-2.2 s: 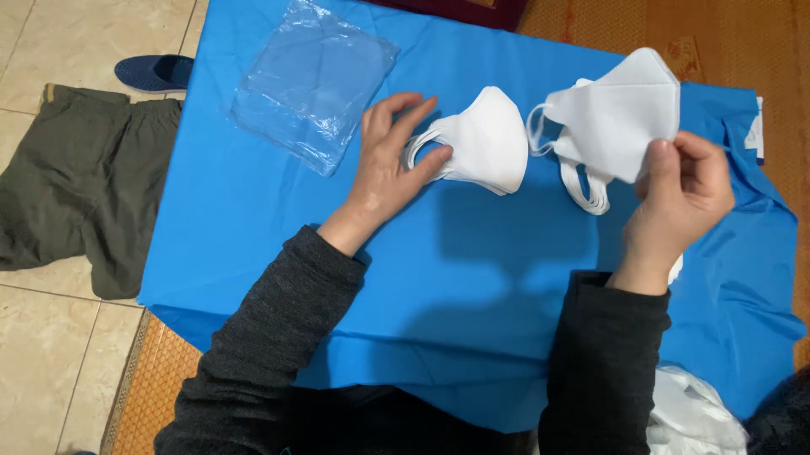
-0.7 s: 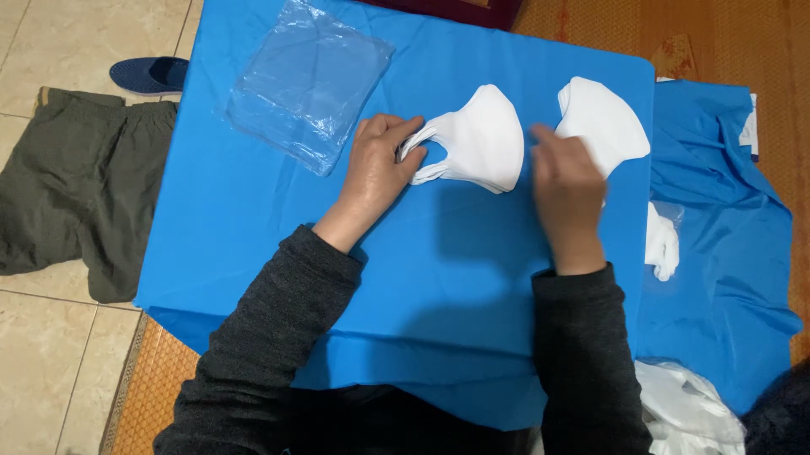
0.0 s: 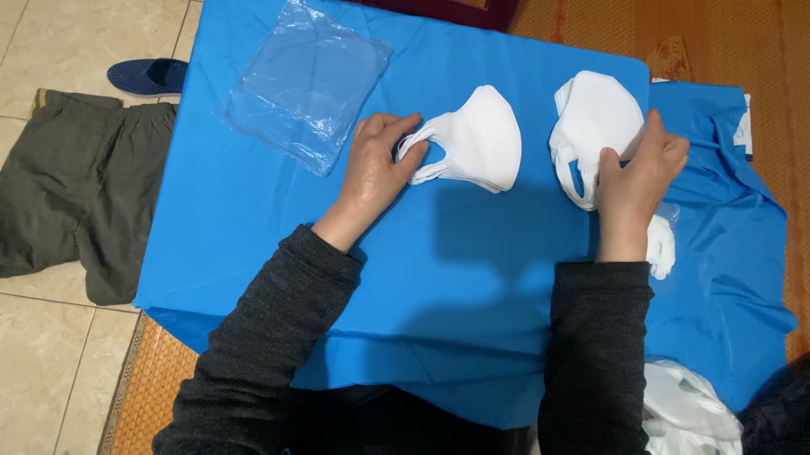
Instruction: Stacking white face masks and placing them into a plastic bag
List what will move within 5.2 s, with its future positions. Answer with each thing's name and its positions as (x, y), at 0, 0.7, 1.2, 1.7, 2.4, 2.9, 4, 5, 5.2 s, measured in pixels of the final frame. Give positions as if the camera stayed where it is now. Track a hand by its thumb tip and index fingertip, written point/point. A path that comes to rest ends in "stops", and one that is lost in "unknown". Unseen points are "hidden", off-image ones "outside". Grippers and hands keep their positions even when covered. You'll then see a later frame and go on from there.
white face mask: (599, 121) (536, 132) (491, 132) (481, 137) (482, 138) (482, 138) (482, 138) hidden hidden
white face mask: hidden (604, 126) (604, 126) (604, 126) (604, 126) (597, 125) (598, 133) (485, 137) (480, 138)
left hand: (422, 143)/(419, 115) (461, 183)/(437, 90) (416, 135)/(419, 101) (419, 154)/(425, 123) (424, 147)/(422, 116) (426, 148)/(425, 118) (444, 155)/(433, 107) (418, 145)/(422, 118) (411, 143)/(422, 123)
right hand: (610, 153)/(655, 112) (572, 153)/(567, 143) (527, 153)/(538, 126) (515, 159)/(507, 141) (613, 155)/(659, 119) (611, 158)/(643, 114) (638, 139)/(640, 139) (519, 153)/(519, 125) (513, 157)/(504, 140)

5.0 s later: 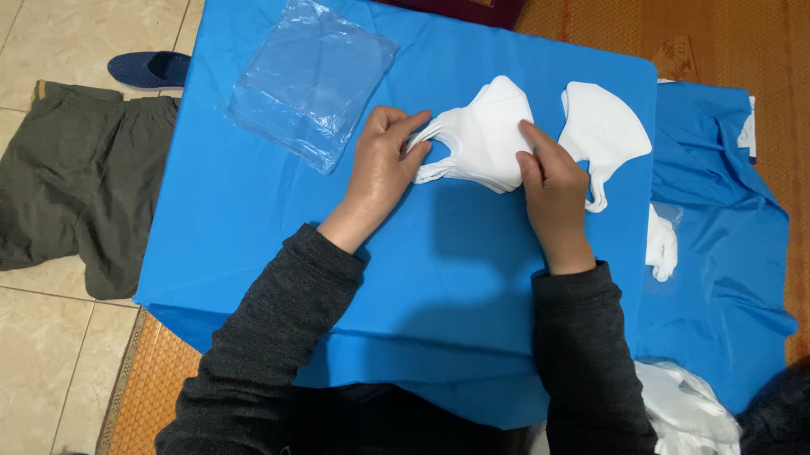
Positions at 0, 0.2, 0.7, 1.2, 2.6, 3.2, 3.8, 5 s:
white face mask: (605, 128) (605, 128) (605, 128) (604, 123) (499, 129) (486, 134) stops
white face mask: hidden hidden hidden hidden (607, 129) (607, 129) (601, 127) (534, 132)
left hand: (422, 140)/(427, 113) (414, 138)/(426, 118) (431, 142)/(425, 110) (431, 140)/(427, 111) (422, 133)/(429, 105) (416, 144)/(427, 123) (430, 140)/(424, 109) (471, 189)/(447, 94)
right hand: (523, 150)/(524, 122) (517, 154)/(509, 136) (625, 148)/(641, 117) (604, 153)/(665, 112) (532, 156)/(543, 123) (521, 159)/(513, 139) (618, 156)/(662, 115) (570, 159)/(580, 138)

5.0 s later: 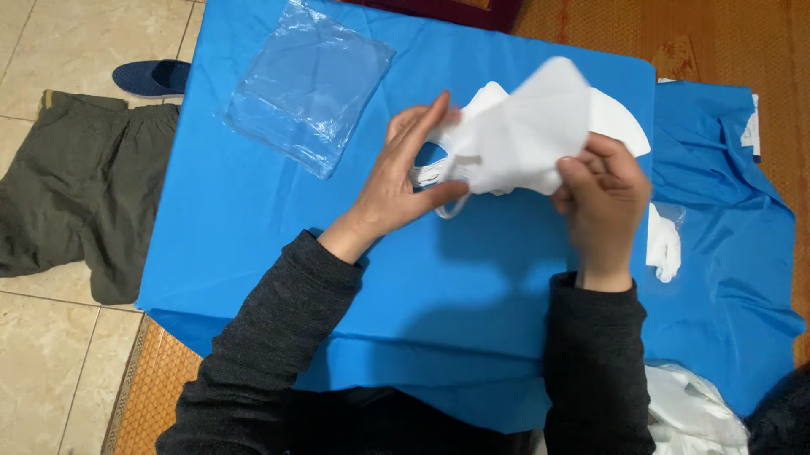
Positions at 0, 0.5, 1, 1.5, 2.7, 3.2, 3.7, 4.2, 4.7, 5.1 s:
white face mask: (529, 133) (497, 128) (482, 134) (485, 136) (485, 136) hidden hidden hidden hidden hidden
white face mask: (618, 120) (618, 120) (618, 120) (618, 120) (607, 119) (501, 128) (490, 134) stops
left hand: (467, 190)/(442, 97) (421, 133)/(425, 104) (414, 142)/(425, 120) (427, 140)/(420, 107) (440, 148)/(429, 106) (421, 136)/(416, 93) (419, 141)/(425, 115) (420, 144)/(425, 116) (430, 142)/(425, 111) (431, 146)/(427, 113)
right hand: (567, 159)/(577, 138) (533, 150)/(552, 117) (515, 153)/(510, 135) (619, 147)/(651, 113) (639, 141)/(641, 139) (534, 161)/(552, 120) (523, 157)/(533, 126) (528, 154)/(524, 135) (609, 153)/(651, 115) (607, 156)/(656, 114)

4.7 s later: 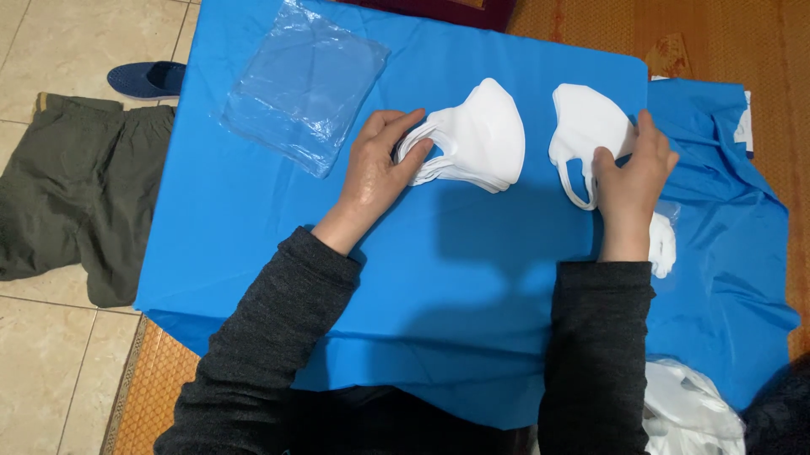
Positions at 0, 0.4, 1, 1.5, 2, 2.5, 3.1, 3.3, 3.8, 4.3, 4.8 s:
white face mask: (591, 128) (596, 123) (594, 125) (604, 116) (524, 127) (493, 129) (486, 134) stops
left hand: (428, 141)/(422, 110) (428, 145)/(424, 112) (430, 146)/(425, 114) (437, 150)/(428, 108) (461, 174)/(446, 103) (422, 136)/(424, 104) (441, 154)/(423, 111) (413, 145)/(423, 117) (429, 142)/(422, 112) stops
right hand: (605, 151)/(646, 113) (603, 154)/(650, 112) (604, 158)/(636, 106) (642, 136)/(647, 136) (546, 158)/(566, 130) (525, 155)/(544, 120) (512, 157)/(506, 135) (513, 157)/(507, 137) (623, 149)/(643, 115) (610, 158)/(652, 108) (638, 137)/(640, 133)

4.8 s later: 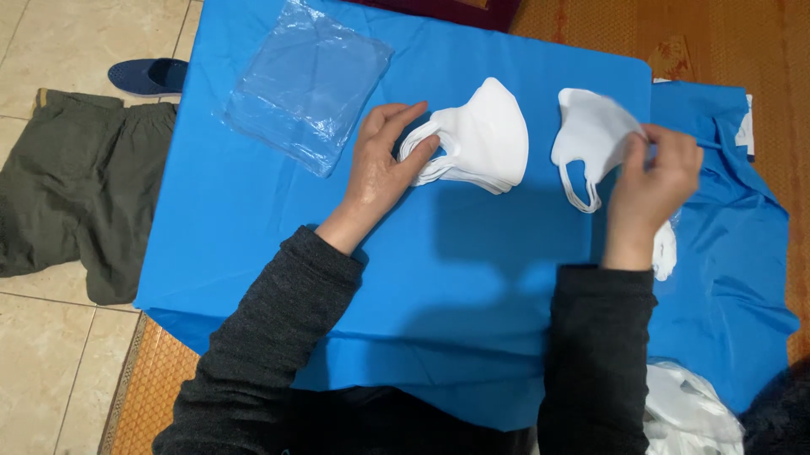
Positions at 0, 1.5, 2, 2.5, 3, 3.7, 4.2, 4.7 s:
white face mask: (599, 131) (485, 136) (486, 131) (486, 131) (486, 131) (486, 131) (486, 131) hidden
white face mask: hidden (594, 130) (594, 130) (594, 130) (595, 128) (596, 135) (552, 141) (501, 129)
left hand: (433, 139)/(426, 103) (435, 152)/(429, 113) (429, 143)/(425, 110) (430, 138)/(423, 107) (432, 141)/(424, 108) (436, 145)/(426, 108) (458, 192)/(448, 100) (426, 136)/(430, 103)
right hand: (639, 136)/(641, 132) (521, 152)/(521, 126) (587, 134)/(595, 118) (606, 157)/(652, 112) (610, 158)/(641, 108) (635, 143)/(635, 133) (586, 163)/(598, 147) (535, 150)/(555, 117)

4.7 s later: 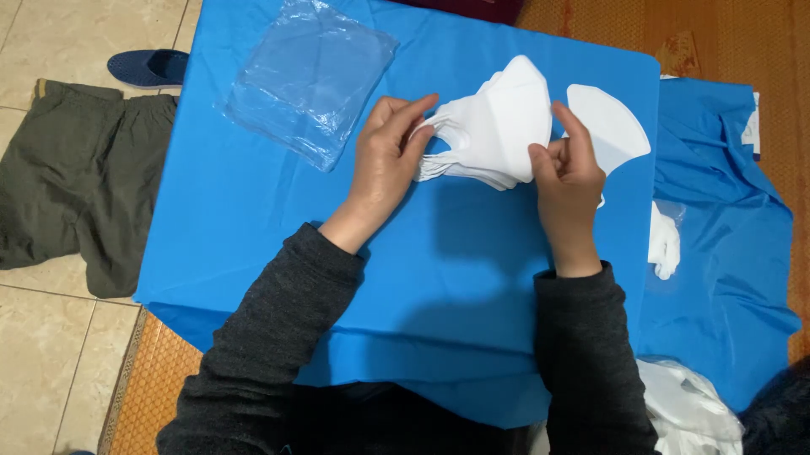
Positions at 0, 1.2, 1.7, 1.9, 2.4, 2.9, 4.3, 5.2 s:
white face mask: (610, 126) (602, 129) (604, 115) (611, 103) (515, 110) (495, 125) hidden hidden
stack of white face masks: (489, 147) (489, 147) (489, 147) (489, 147) (489, 147) (489, 147) (515, 129) (488, 151)
left hand: (429, 129)/(434, 94) (438, 135)/(433, 99) (449, 142)/(441, 100) (460, 155)/(444, 88) (421, 123)/(414, 73) (435, 130)/(428, 93) (497, 147)/(490, 54) (479, 186)/(480, 133)
right hand: (539, 144)/(560, 110) (620, 150)/(660, 113) (649, 134)/(650, 125) (645, 138)/(653, 129) (547, 147)/(581, 110) (533, 151)/(560, 120) (506, 164)/(569, 99) (473, 180)/(525, 119)

